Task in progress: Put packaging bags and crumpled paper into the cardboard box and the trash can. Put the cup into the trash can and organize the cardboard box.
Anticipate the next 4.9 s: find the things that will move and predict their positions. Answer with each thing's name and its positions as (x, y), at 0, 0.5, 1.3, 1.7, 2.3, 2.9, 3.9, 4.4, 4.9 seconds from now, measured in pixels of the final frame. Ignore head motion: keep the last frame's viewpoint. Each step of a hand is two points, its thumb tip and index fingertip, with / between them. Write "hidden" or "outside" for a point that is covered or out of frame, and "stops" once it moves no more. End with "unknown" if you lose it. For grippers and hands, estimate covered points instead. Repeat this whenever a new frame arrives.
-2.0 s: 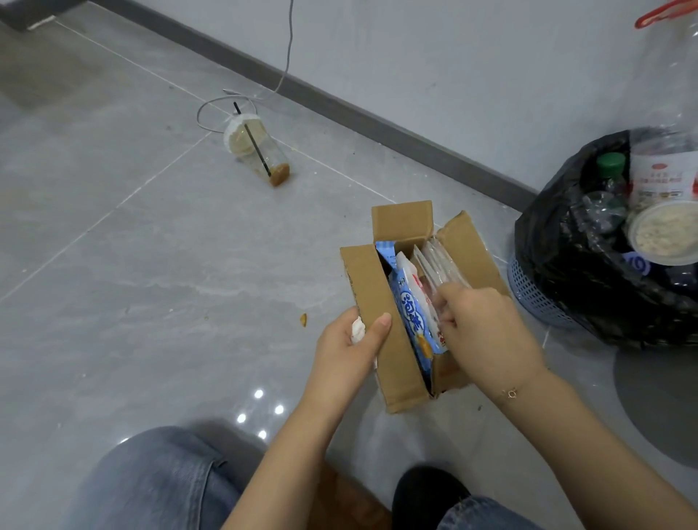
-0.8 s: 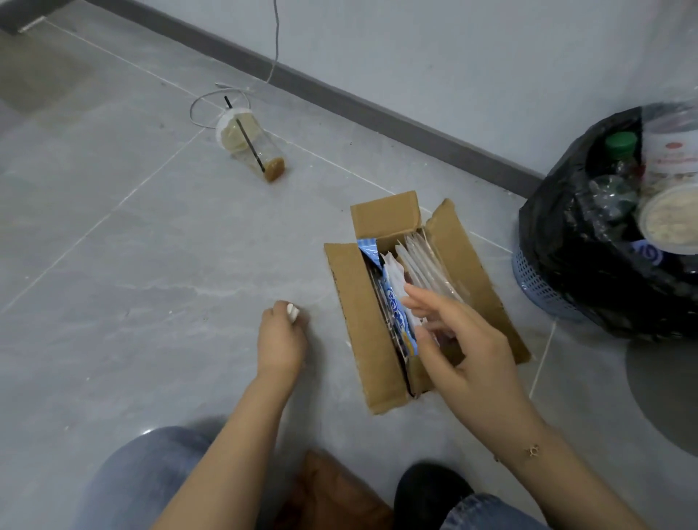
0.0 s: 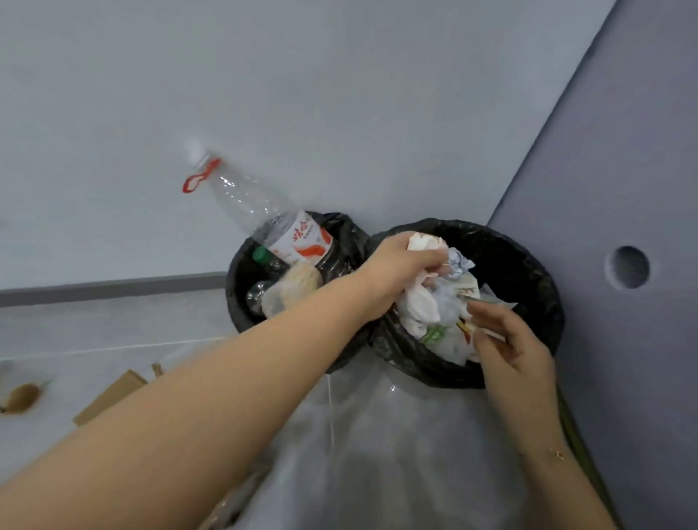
crumpled white tissue: (423, 273) (468, 319) stops
clear plastic cup with black straw: (13, 398) (13, 398) (13, 398) outside outside (165, 303) (291, 251) (293, 260) (340, 252)
left hand: (442, 262)/(440, 257) (322, 286)/(332, 266) (14, 482)/(5, 480) (15, 488)/(8, 478) (17, 484)/(11, 469) (167, 414)/(148, 379) (193, 430)/(184, 386) (290, 324)/(263, 278) (295, 304)/(289, 268)
right hand: (477, 329)/(466, 300) (371, 314)/(358, 292) outside outside outside/(8, 378) (142, 372)/(170, 309) (311, 288)/(312, 246) (263, 287)/(288, 227) (318, 256)/(351, 208)

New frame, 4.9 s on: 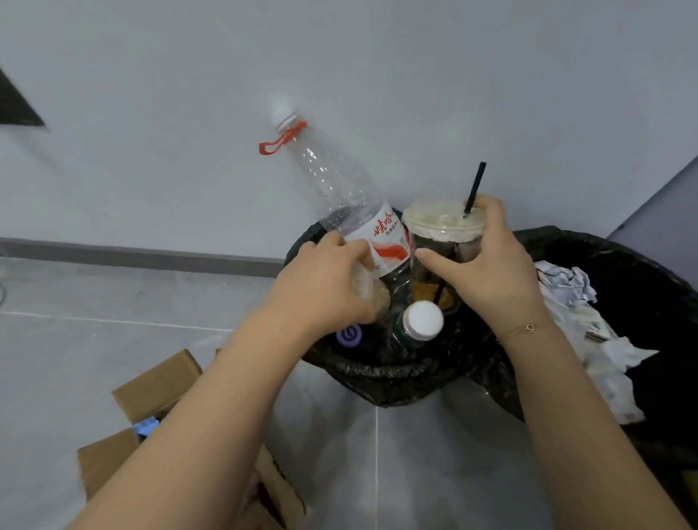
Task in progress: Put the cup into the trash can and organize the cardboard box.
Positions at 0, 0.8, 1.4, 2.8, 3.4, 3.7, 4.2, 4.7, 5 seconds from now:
small cardboard box: (174, 432) (174, 432) (174, 432) (188, 486) (211, 471) (222, 486) (192, 512) (214, 497) (239, 481)
clear plastic cup with black straw: (442, 251) (436, 273) stops
small clear jar of oats: (371, 291) (382, 274) (371, 283) stops
left hand: (376, 308)/(371, 262) (390, 298)/(395, 239) (251, 381)/(249, 337) (217, 519)/(190, 447) (188, 407)/(155, 338) (174, 443)/(197, 405) (144, 436)/(127, 386) (221, 427)/(226, 381) (229, 406)/(221, 370)
right hand: (416, 251)/(466, 197) (425, 295)/(455, 239) (426, 341)/(465, 277) (233, 525)/(231, 456) (248, 519)/(259, 440) (290, 485)/(285, 437) outside/(225, 481) outside/(232, 494) outside/(226, 489)

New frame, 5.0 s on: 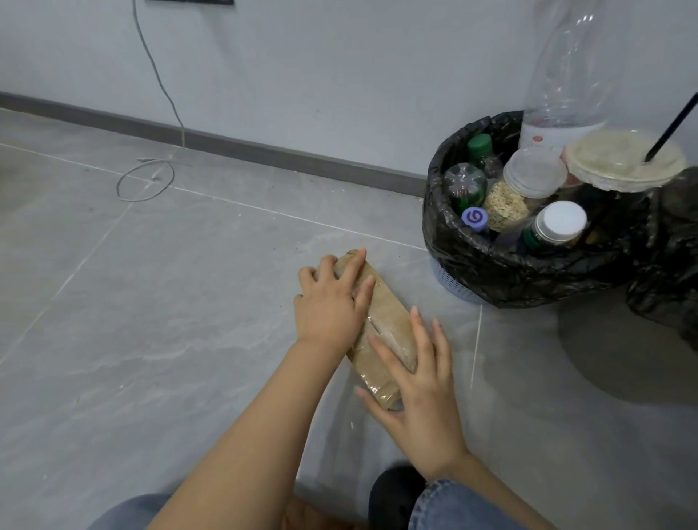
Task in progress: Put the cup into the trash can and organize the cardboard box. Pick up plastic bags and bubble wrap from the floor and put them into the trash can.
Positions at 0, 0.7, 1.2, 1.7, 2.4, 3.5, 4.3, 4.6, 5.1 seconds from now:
small cardboard box: (373, 333) outside outside outside outside outside stops
left hand: (369, 276)/(361, 248) outside outside outside outside (326, 292)/(298, 259) (327, 357)/(293, 301) (328, 368)/(295, 311) (303, 338)/(293, 297)
right hand: (358, 386)/(369, 333) outside outside outside outside (342, 262)/(331, 246) (329, 339)/(324, 308) (330, 338)/(324, 304) (316, 319)/(320, 299)

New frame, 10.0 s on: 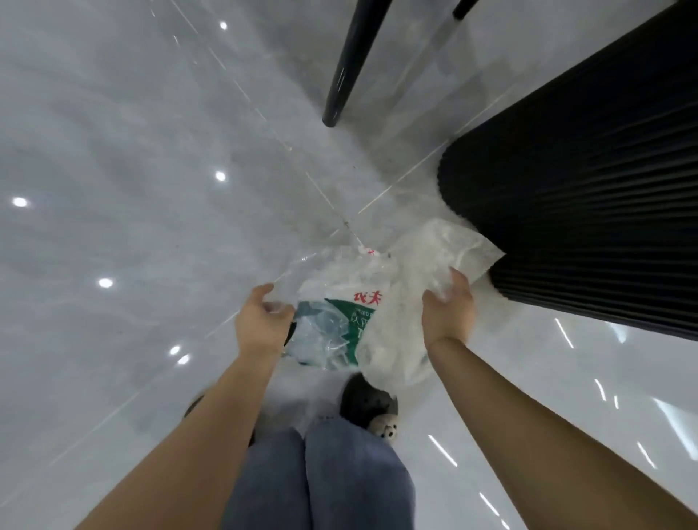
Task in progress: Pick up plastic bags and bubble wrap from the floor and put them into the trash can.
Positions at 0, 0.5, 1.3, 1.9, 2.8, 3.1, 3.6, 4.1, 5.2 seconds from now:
green and clear plastic bag: (333, 311) (252, 382) hidden hidden outside outside outside outside outside
sheet of bubble wrap: (420, 301) (608, 436) hidden hidden hidden hidden hidden outside hidden
right hand: (435, 292)/(454, 265) outside unknown

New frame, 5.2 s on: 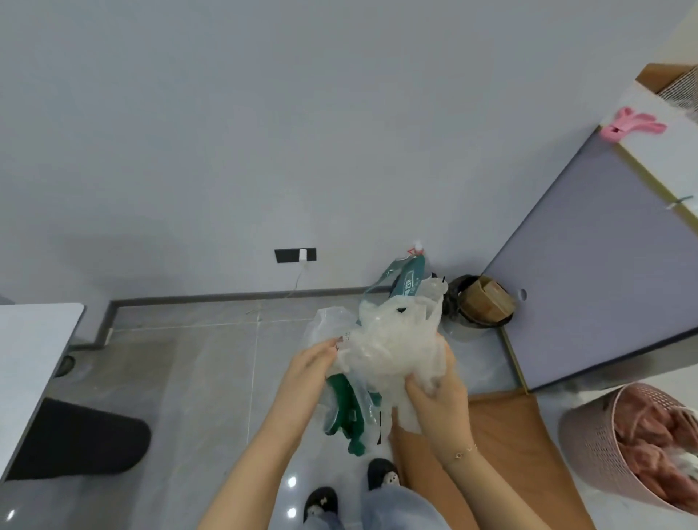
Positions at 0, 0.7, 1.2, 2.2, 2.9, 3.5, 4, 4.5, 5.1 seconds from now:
green and clear plastic bag: (347, 393) (349, 350) (395, 324) (431, 298) (479, 273) (509, 238) (481, 235) (468, 263) (460, 274)
sheet of bubble wrap: (398, 341) (394, 316) (432, 272) (464, 246) (499, 238) (531, 222) (492, 229) (474, 263) (466, 276)
left hand: (340, 350)/(353, 341) (325, 346)/(328, 301) (377, 309)/(396, 261) (412, 253)/(417, 237) (493, 239)/(474, 247) (527, 224)/(503, 221) (490, 227)/(474, 225) (471, 260)/(461, 253) (462, 272)/(453, 263)
right hand: (408, 370)/(423, 331) (395, 334)/(400, 315) (439, 310)/(447, 282) (455, 311)/(451, 286) (486, 291)/(482, 263) (557, 270)/(555, 266) (521, 270)/(521, 267) (503, 289)/(514, 277) (488, 288)/(497, 281)

